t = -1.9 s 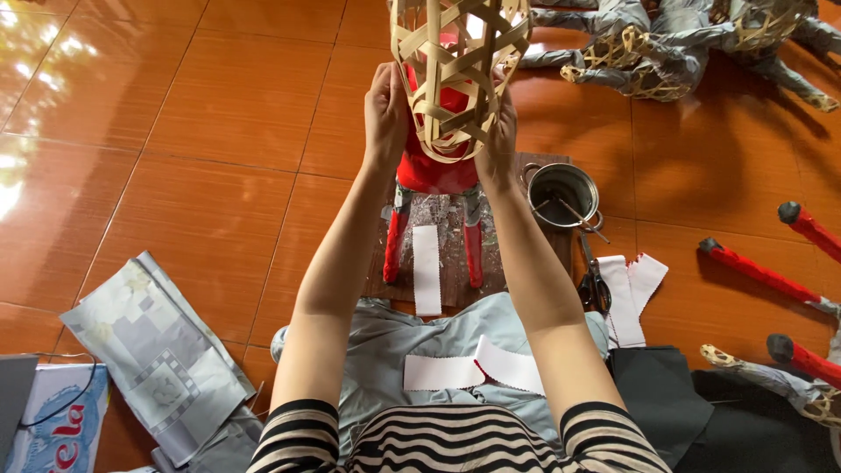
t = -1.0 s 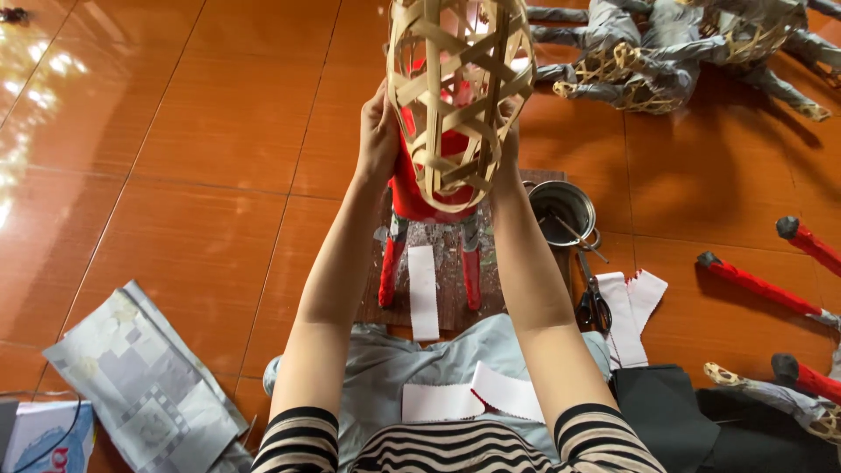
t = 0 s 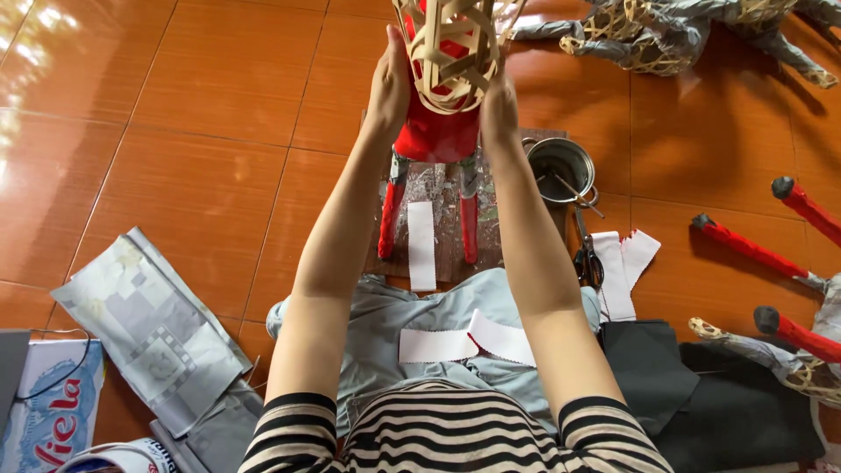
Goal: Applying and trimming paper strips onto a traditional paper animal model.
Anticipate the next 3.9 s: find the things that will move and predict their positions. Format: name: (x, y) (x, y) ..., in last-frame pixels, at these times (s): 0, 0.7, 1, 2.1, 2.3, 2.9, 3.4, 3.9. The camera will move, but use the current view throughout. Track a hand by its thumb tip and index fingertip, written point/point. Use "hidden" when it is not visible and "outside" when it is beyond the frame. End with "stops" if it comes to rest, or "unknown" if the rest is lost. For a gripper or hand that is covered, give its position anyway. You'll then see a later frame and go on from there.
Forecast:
red paper and bamboo horse model: (440, 102) (441, 102) (439, 143) stops
thin glue brush stick: hidden hidden hidden hidden (581, 221) (581, 221) (530, 234) (569, 238)
left hand: (388, 33)/(427, 31) (374, 50)/(408, 53) (322, 193)/(324, 194) (348, 300)/(366, 294) (353, 295)/(367, 290) (350, 299)/(362, 291) (352, 308)/(362, 301) (356, 304)/(366, 296)
right hand: (502, 52)/(464, 56) (509, 54)/(497, 52) (531, 210)/(516, 210) (499, 290)/(485, 290) (492, 294)/(479, 293) (538, 245)/(530, 243) (548, 217)/(533, 215) (578, 262)/(577, 249)

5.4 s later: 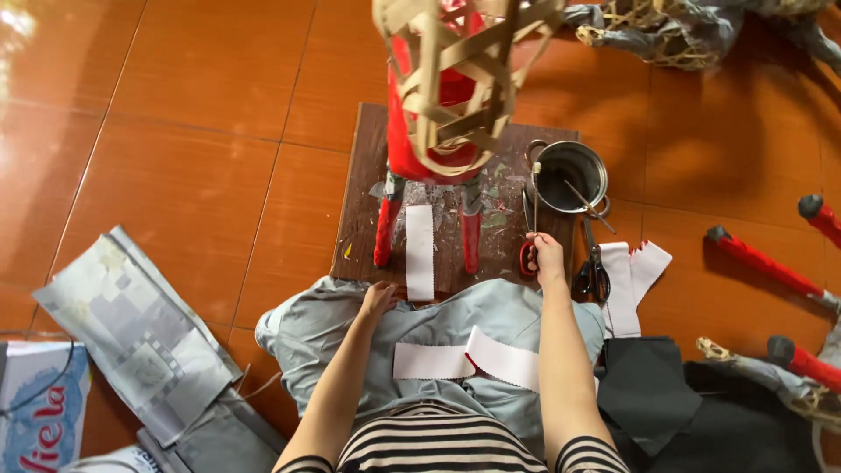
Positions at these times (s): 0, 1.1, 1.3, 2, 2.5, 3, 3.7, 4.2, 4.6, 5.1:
white-backed serrated paper strip: (419, 252) (402, 242) (402, 246) (396, 254) (396, 255) (402, 252) (409, 239) (409, 246) (407, 254) (413, 256)
thin glue brush stick: (536, 204) (567, 224) (578, 222) (447, 255) (440, 277) (425, 238) (442, 294) (440, 266) (415, 236) (432, 229)
left hand: (397, 279)/(401, 281) (419, 273)/(407, 269) (417, 275)/(414, 269) (407, 278)/(410, 269) (410, 277)/(407, 278) (411, 285)/(411, 276) (412, 269)/(424, 264) (405, 279)/(419, 275) stops
right hand: (535, 236)/(526, 234) (556, 271)/(553, 263) (565, 275)/(559, 264) (482, 294)/(468, 292) (471, 302)/(463, 293) (447, 259)/(443, 251) (465, 325)/(460, 317) (466, 300)/(459, 286) (432, 261)/(424, 251) (445, 250)/(445, 253)

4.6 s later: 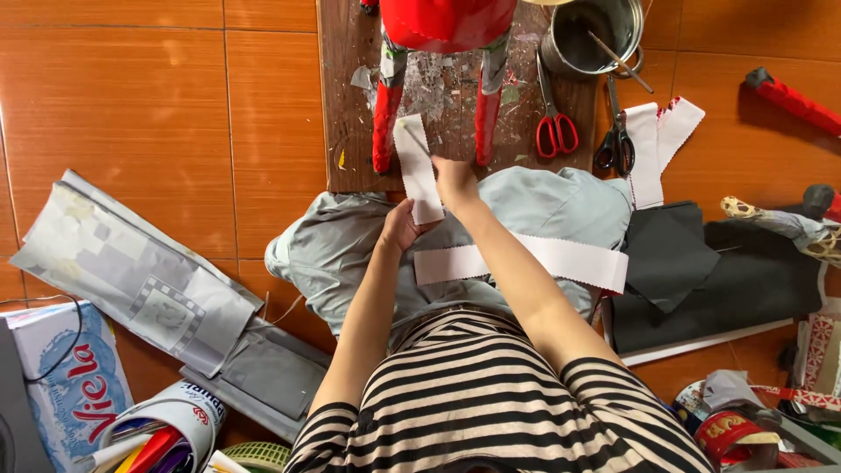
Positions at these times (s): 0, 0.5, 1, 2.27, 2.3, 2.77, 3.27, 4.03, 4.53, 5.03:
red paper and bamboo horse model: (447, 24) (447, 24) (447, 24) (447, 24) (447, 24) (447, 24) (447, 24) (447, 24) outside outside
white-backed serrated paper strip: (417, 169) (419, 168) (417, 161) (464, 87) (472, 71) outside outside outside hidden hidden
thin glue brush stick: (419, 143) (439, 132) (586, 91) (628, 89) stops
left hand: (412, 197)/(429, 194) (415, 199)/(428, 192) (412, 180)/(421, 173) (462, 133)/(496, 120) (451, 118)/(495, 106) outside outside outside outside outside
right hand: (441, 168)/(429, 157) (455, 153)/(455, 156) (589, 131)/(595, 117) (502, 70)/(469, 63) (519, 51)/(476, 51) outside outside outside unknown

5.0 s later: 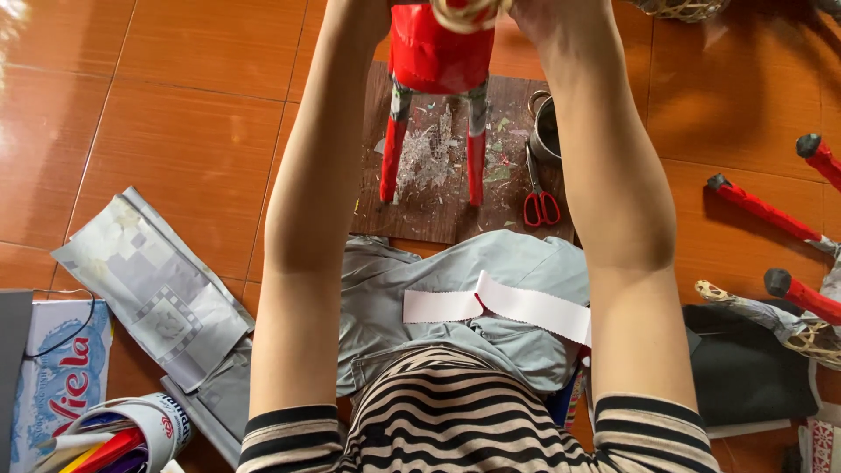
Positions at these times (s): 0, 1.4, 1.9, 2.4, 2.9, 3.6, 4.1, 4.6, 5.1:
red paper and bamboo horse model: (443, 42) (445, 204) (446, 212) (448, 206) (445, 198) (442, 194) (439, 192) (424, 139) (422, 98)
white-backed serrated paper strip: hidden (437, 312) (441, 309) (445, 305) (447, 299) (442, 289) (434, 281) (446, 267) (455, 236)
left hand: (408, 14)/(435, 22) (404, 315)/(410, 305) (419, 311)/(424, 292) (441, 307)/(436, 283) (443, 305)/(436, 283) (437, 299)/(431, 276) (441, 292)/(423, 255) (454, 276)/(446, 230) (442, 251)/(436, 212)

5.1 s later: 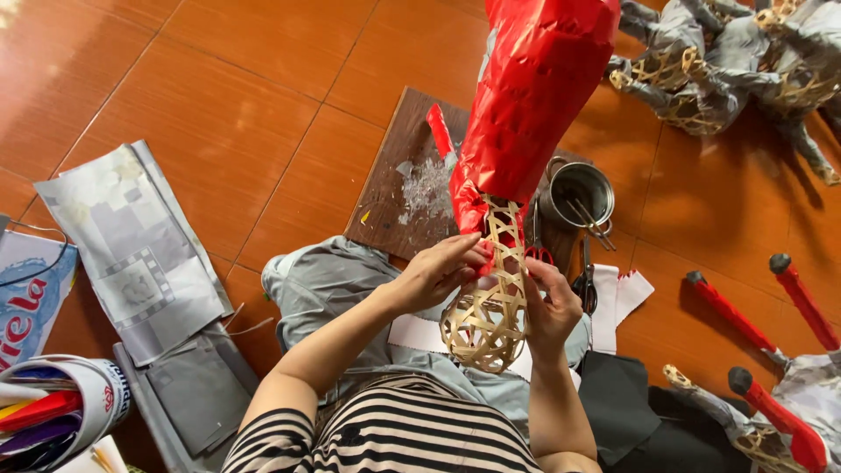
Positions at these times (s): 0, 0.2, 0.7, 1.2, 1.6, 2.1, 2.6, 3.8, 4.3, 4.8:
red paper and bamboo horse model: (526, 131) (523, 135) (557, 64) (523, 90) (512, 107) (519, 108) (512, 103) (517, 102) (516, 103) (522, 114)
white-backed serrated paper strip: (489, 263) (503, 250) hidden hidden hidden hidden hidden hidden hidden hidden
left hand: (472, 274)/(481, 236) (497, 259)/(509, 225) (446, 140)/(435, 103) (441, 192)/(427, 151) (440, 195)/(435, 165) (444, 200)/(441, 166) (435, 198)/(435, 171) (380, 243)/(365, 212) (382, 246)/(373, 217) (352, 188)/(325, 153)
right hand: (520, 274)/(533, 258) (528, 270)/(533, 259) (553, 174)/(549, 169) (588, 158)/(581, 152) (599, 102)/(583, 101) (592, 129)/(564, 134) (501, 206)/(512, 188) (501, 209)/(516, 174) (511, 166)/(514, 146) (517, 168)/(520, 154)

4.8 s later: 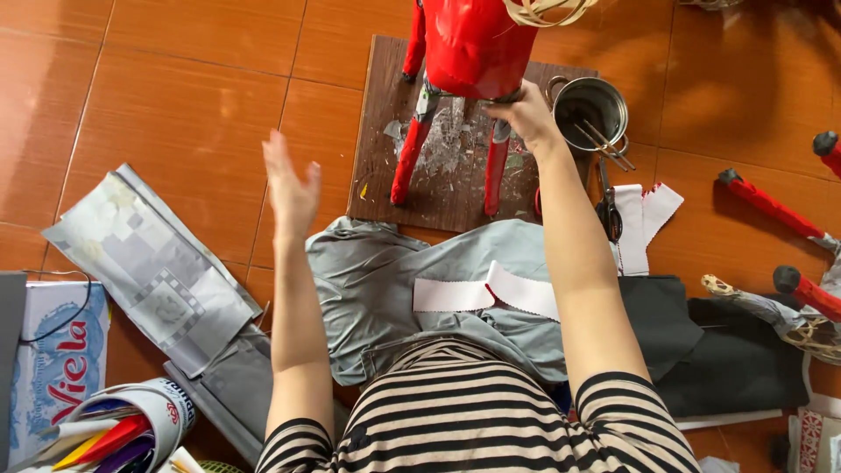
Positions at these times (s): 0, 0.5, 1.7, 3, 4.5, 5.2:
red paper and bamboo horse model: (480, 46) (479, 42) (480, 13) (608, 31) (550, 73) outside
left hand: (315, 166)/(276, 135) (370, 205)/(364, 184) (380, 205)/(379, 196) (343, 97)/(322, 82) (411, 102)/(380, 47) (395, 153)/(390, 118)
right hand: (485, 109)/(486, 93) (484, 101)/(484, 87) (484, 90)/(486, 75) (598, 184)/(583, 143) (548, 166)/(536, 124) (477, 93)/(473, 79)

